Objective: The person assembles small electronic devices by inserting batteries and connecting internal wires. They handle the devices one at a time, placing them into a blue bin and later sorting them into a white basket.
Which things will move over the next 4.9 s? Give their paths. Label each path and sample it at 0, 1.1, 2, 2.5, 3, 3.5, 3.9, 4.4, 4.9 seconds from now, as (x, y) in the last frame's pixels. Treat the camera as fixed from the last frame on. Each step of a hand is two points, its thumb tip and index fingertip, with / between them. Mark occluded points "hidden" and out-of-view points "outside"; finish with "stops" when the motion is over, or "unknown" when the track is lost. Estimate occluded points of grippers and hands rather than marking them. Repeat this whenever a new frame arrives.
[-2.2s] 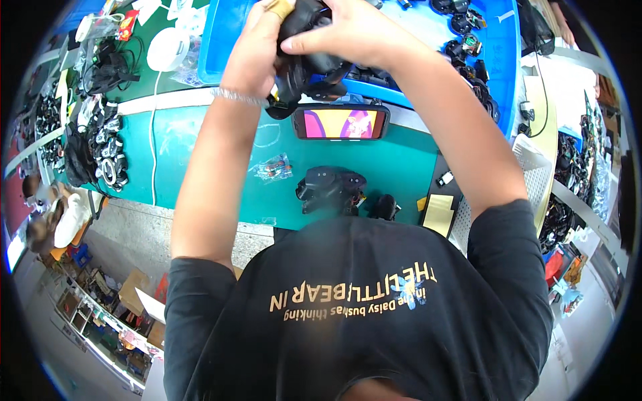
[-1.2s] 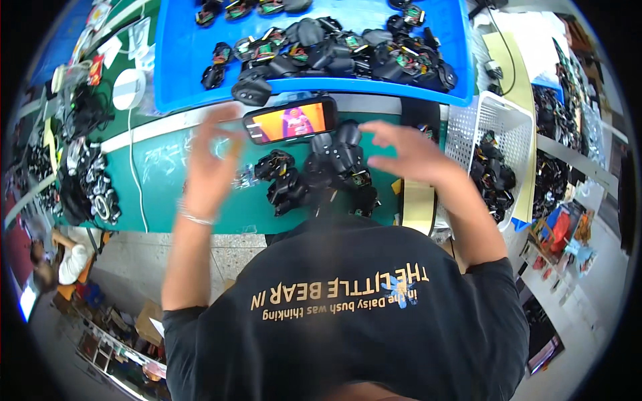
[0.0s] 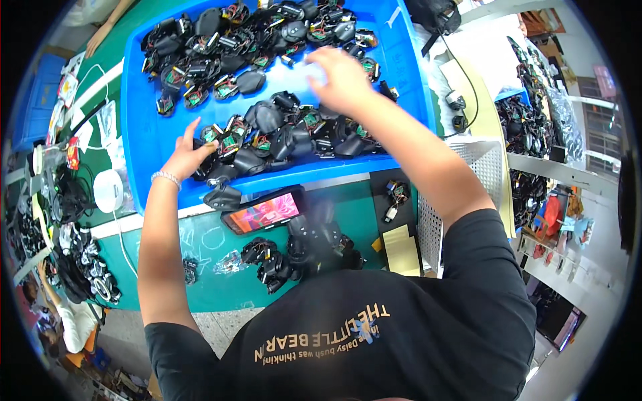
black plastic device: (222, 197) (222, 197) (222, 197) (222, 197) (222, 197) (222, 197) (222, 197) (239, 188) (342, 222)
left hand: (215, 146)/(197, 120) (225, 155)/(211, 125) (225, 155)/(212, 125) (223, 156)/(213, 124) (216, 155)/(204, 126) (214, 142)/(208, 133) (218, 138)/(208, 131) (237, 115)/(224, 112) (241, 117)/(203, 97)
right hand: (310, 78)/(309, 62) (365, 73)/(360, 61) (360, 80)/(354, 56) (363, 70)/(360, 46) (354, 65)/(370, 52) (351, 88)/(355, 64) (245, 199)/(204, 156) (232, 196)/(229, 179) (340, 229)/(340, 213)

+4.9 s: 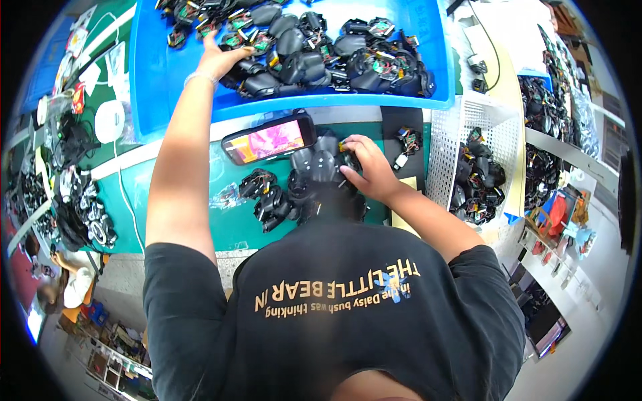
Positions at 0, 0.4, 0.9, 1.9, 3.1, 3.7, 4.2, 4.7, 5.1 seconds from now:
black plastic device: (349, 160) (364, 174) (364, 174) (364, 174) (364, 174) hidden hidden hidden hidden
bunch of black devices: (283, 58) (283, 58) (278, 64) (269, 72) (302, 81) (348, 155) (341, 167) stops
bunch of black devices: (379, 60) (379, 60) (379, 60) (379, 60) (379, 60) (379, 60) (379, 60) (354, 60) (328, 57)
left hand: (252, 51)/(215, 33) (256, 44)/(230, 33) (263, 59)/(256, 41) (254, 78)/(244, 63) (290, 110)/(287, 79) (344, 193)/(339, 163) (327, 129)/(327, 103) (308, 48)/(284, 40) (308, 39)/(299, 28)
right hand: (346, 168)/(348, 151) (322, 29)/(318, 6) (282, 50)/(281, 29) (274, 77)/(268, 67) (335, 132)/(313, 81) (352, 181)/(357, 147) (403, 92)/(413, 73) (372, 35)/(376, 18) (344, 56)/(333, 37)

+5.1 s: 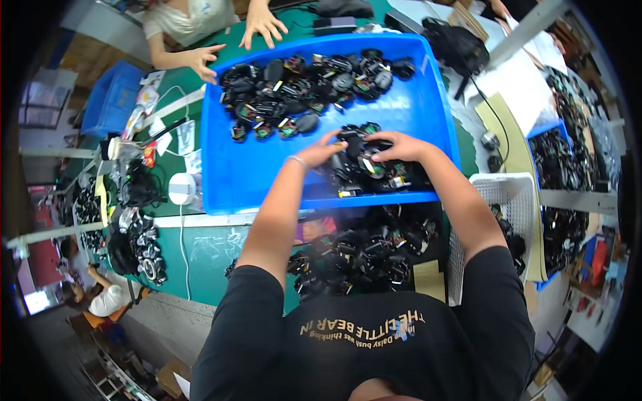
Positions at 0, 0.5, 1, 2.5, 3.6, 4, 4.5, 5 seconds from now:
bunch of black devices: (363, 158) (356, 177) (375, 208) (372, 236) hidden hidden hidden hidden
bunch of black devices: hidden (415, 179) (415, 179) (381, 177) (389, 220) (371, 258) hidden hidden
black plastic device: hidden hidden hidden hidden hidden (338, 272) (352, 292) (375, 317)
left hand: (345, 145)/(340, 132) (356, 151)/(354, 158) (364, 203)/(361, 195) (362, 153)/(361, 142) (364, 222)/(390, 206) (340, 262)/(349, 240) (338, 267)/(363, 265) (340, 312)/(372, 300)
right hand: (374, 159)/(366, 141) (369, 163)/(359, 162) (394, 245)/(390, 222) (386, 193)/(372, 168) (416, 225)/(397, 220) (406, 254)/(394, 250) (372, 303)/(374, 269) (378, 301)/(377, 297)

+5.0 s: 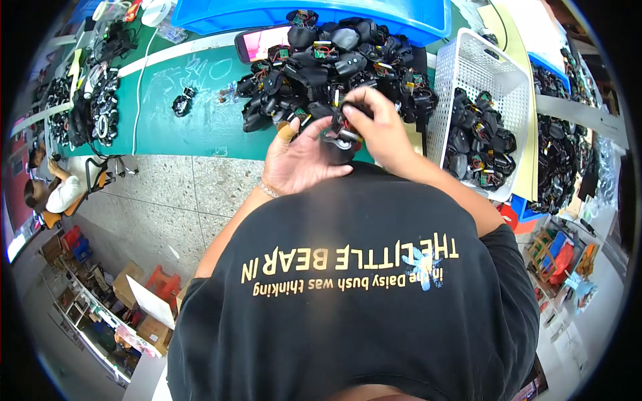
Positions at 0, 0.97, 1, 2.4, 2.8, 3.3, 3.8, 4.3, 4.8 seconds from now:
black plastic device: (338, 135) (270, 108) (273, 109) hidden (286, 92) (275, 94) stops
black plastic device: hidden (361, 65) (362, 66) (270, 125) (262, 119) (258, 119) stops
black plastic device: hidden (301, 36) (301, 36) (301, 36) (307, 37) (315, 40) (314, 42) (311, 71) (314, 65)
left hand: (292, 115)/(336, 113) (245, 77)/(282, 70) (248, 81)/(282, 73) (266, 74)/(298, 85) (248, 76)/(291, 75) (238, 80)/(277, 75) (240, 80)/(278, 76) (242, 76)/(277, 74) (239, 74)/(278, 72)
right hand: (344, 110)/(344, 106) (360, 75)/(378, 47) (358, 76)/(374, 47) (256, 131)/(242, 113) (317, 42)/(306, 19) (324, 41)/(323, 28) (311, 32)/(323, 31) (313, 70)/(306, 62) (324, 77)/(319, 68)

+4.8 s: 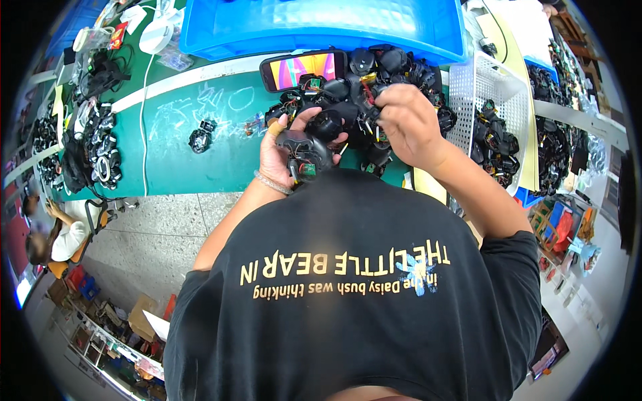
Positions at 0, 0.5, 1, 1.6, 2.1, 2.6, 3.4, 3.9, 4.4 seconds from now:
black plastic device: (323, 128) (317, 130) (339, 130) (361, 131) (352, 145) (349, 155) (355, 147) (352, 143) (341, 140)
black plastic device: (304, 155) (298, 159) (314, 157) (344, 152) (356, 110) (365, 113) (472, 100) (451, 115) (433, 119)
black plastic device: (377, 112) (437, 147) (430, 152) (432, 155) stops
left hand: (279, 111)/(317, 106) (272, 117)/(309, 109) (292, 110)/(336, 102) (324, 109)/(359, 109) (323, 99)/(362, 107) (363, 125)/(369, 118) (318, 102)/(365, 95) (323, 115)/(365, 96) (322, 118)/(369, 116)
right hand: (380, 120)/(381, 115) (454, 128)/(447, 124) (425, 152)/(437, 144) (372, 163)/(386, 121) (367, 115)/(360, 109) (371, 122)/(375, 102) (484, 92)/(453, 63) (462, 103)/(439, 85) (446, 98)/(415, 93)

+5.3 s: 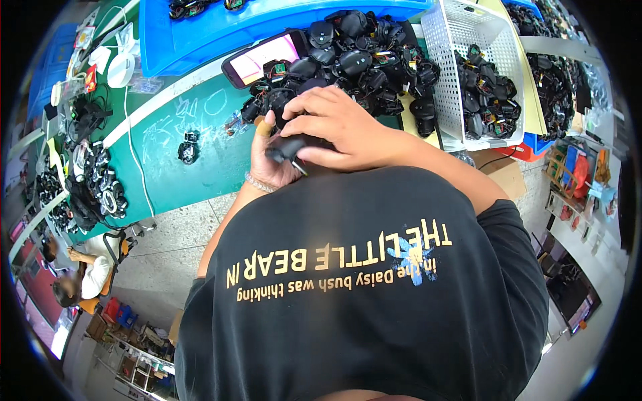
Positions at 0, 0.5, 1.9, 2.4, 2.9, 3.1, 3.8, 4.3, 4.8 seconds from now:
black plastic device: (279, 108) (285, 115) (307, 121) (301, 119) (302, 116) (302, 114) (305, 118) (290, 107) (297, 110)
black plastic device: (291, 148) (287, 157) (300, 162) hidden hidden hidden hidden hidden hidden
black plastic device: (353, 24) (352, 27) (344, 86) (280, 151) (281, 144) (284, 143) (283, 144) (286, 145) (289, 147)
tangled black devices with wires: hidden hidden (391, 27) (388, 28) (412, 38) (420, 30) (383, 45) (330, 46) (337, 49)
left hand: (258, 110)/(302, 102) (260, 110)/(300, 94) (272, 120)/(333, 99) (259, 113)/(317, 96) (261, 106)/(318, 93) (261, 104)/(317, 93) (264, 102)/(315, 94) (267, 98)/(320, 93) (273, 100)/(330, 98)
right hand: (306, 152)/(290, 133) (349, 25)/(361, 21) (339, 97)/(340, 88) (372, 33)/(394, 16) (428, 34)/(419, 11) (441, 28)/(414, 6) (432, 10)/outside outside (360, 20)/(314, 9)

